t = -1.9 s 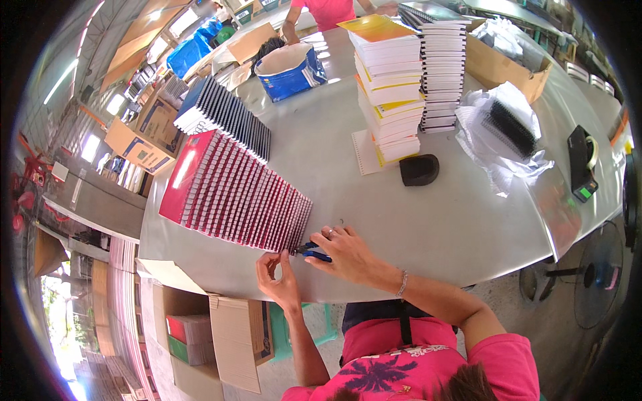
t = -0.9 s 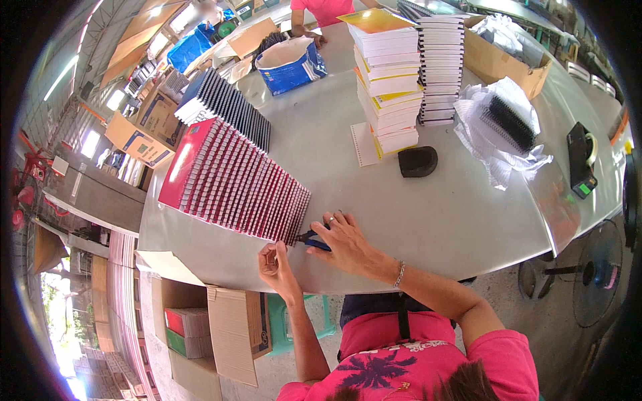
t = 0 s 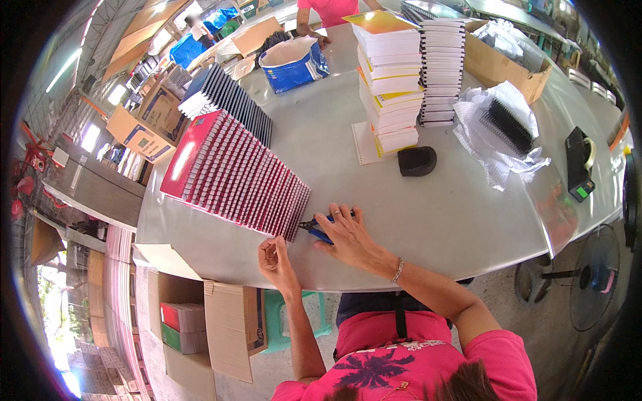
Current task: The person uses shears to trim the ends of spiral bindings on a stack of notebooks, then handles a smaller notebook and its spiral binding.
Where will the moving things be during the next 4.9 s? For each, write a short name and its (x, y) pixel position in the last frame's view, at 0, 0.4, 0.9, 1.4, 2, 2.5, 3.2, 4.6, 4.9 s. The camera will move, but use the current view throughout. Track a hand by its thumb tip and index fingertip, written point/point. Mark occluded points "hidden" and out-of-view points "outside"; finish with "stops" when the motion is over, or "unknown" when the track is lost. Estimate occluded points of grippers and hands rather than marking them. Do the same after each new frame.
blue-handled wire shears: (316, 228) (316, 227) (316, 227) (316, 229) (328, 236) (328, 238) (328, 236) stops
right hand: (318, 247)/(319, 216) (320, 244)/(319, 213) (319, 243)/(318, 215) (318, 244)/(318, 215) (334, 248)/(324, 223) stops

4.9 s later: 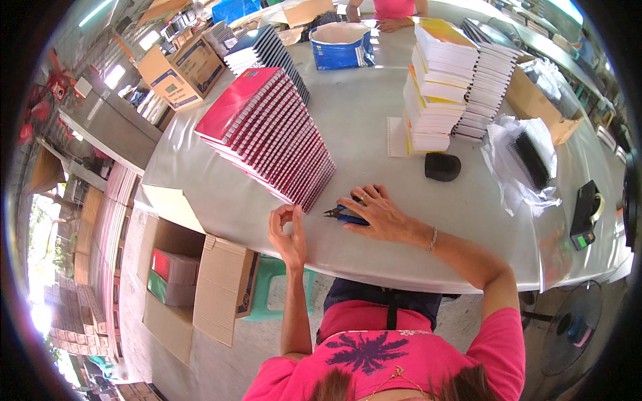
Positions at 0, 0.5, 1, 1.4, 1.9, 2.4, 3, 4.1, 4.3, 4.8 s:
blue-handled wire shears: (344, 214) (350, 217) (336, 210) (324, 212) stops
left hand: (298, 207)/(294, 209) (300, 207)/(296, 208) (297, 207)/(287, 201) (295, 206)/(290, 201) (294, 206)/(289, 201) (294, 206)/(288, 200) (294, 207)/(288, 201) (295, 207)/(289, 203) (294, 208)/(289, 203) (278, 211)/(271, 205)
right hand: (347, 228)/(342, 201) (356, 228)/(350, 200) (337, 222)/(341, 196) (326, 224)/(329, 199) (322, 224)/(325, 200) (318, 221)/(326, 206) (326, 223)/(330, 201) (328, 221)/(334, 200) (327, 223)/(330, 202) (325, 224)/(327, 201)

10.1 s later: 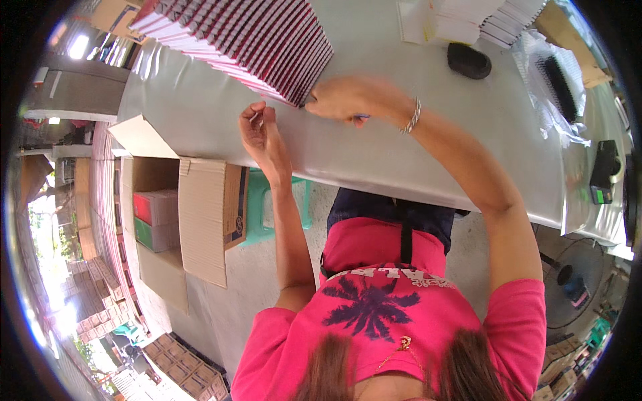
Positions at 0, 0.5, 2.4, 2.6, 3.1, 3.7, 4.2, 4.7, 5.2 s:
blue-handled wire shears: (353, 117) (467, 90) (482, 102) stops
stack of red spiral notebooks: (253, 42) (253, 42) outside outside outside outside outside outside outside
left hand: (269, 109)/(262, 104) (293, 112)/(260, 97) (297, 59)/(289, 50) (304, 48)/(298, 44) (321, 39)/(317, 36) (320, 95)/(311, 65) (301, 86)/(291, 75) (281, 78)/(274, 67) (212, 27)/(239, 8)
right hand: (315, 110)/(334, 110) (452, 88)/(467, 79) (402, 36)/(395, 45) (400, 45)/(395, 52) (387, 60)/(379, 59) (403, 45)/(400, 26) (353, 63)/(346, 29) (345, 64)/(357, 28) outside

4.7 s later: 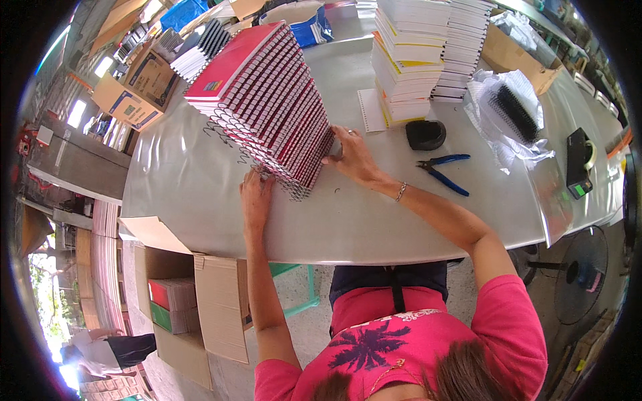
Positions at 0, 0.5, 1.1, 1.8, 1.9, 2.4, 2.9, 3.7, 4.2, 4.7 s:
stack of red spiral notebooks: (269, 107) (262, 112) (260, 116) (284, 107) (286, 105) (287, 96) (268, 110) (257, 108) stops
left hand: (271, 178)/(264, 169) (210, 146)/(228, 121) (216, 153)/(230, 134) (293, 179)/(282, 162) (291, 179)/(279, 161) (296, 170)/(280, 151) (214, 124)/(235, 101) (200, 129)/(220, 110) (183, 116)/(210, 88) (186, 110)/(215, 83)
right hand: (324, 160)/(328, 124) (305, 95)/(317, 54) (304, 106)/(319, 71) (317, 185)/(327, 154) (317, 188)/(324, 154) (323, 180)/(327, 148) (298, 122)/(315, 78) (274, 139)/(298, 80) unknown

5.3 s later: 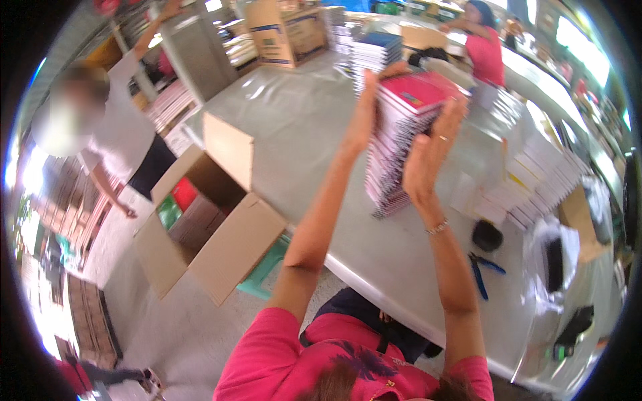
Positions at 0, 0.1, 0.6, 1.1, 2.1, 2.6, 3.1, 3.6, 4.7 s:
blue-handled wire shears: (481, 269) (481, 269) (481, 269) (482, 274) (451, 139) (441, 137) (454, 150) (442, 143) (453, 153)
stack of red spiral notebooks: (404, 135) (404, 136) (421, 153) stops
left hand: (363, 75)/(390, 70) (358, 75)/(391, 73) (351, 73)/(374, 60) (363, 135)/(360, 106) (404, 125)/(397, 111) (402, 123)/(395, 111) (396, 120)/(387, 110) (403, 125)/(394, 118) (391, 129)/(385, 126)
right hand: (416, 134)/(449, 99) (412, 133)/(444, 97) (433, 163)/(456, 125) (477, 285)/(494, 263) (438, 152)/(452, 123) (432, 151)/(449, 136) (444, 157)/(458, 132) (431, 152)/(450, 143) (438, 162)/(454, 146)

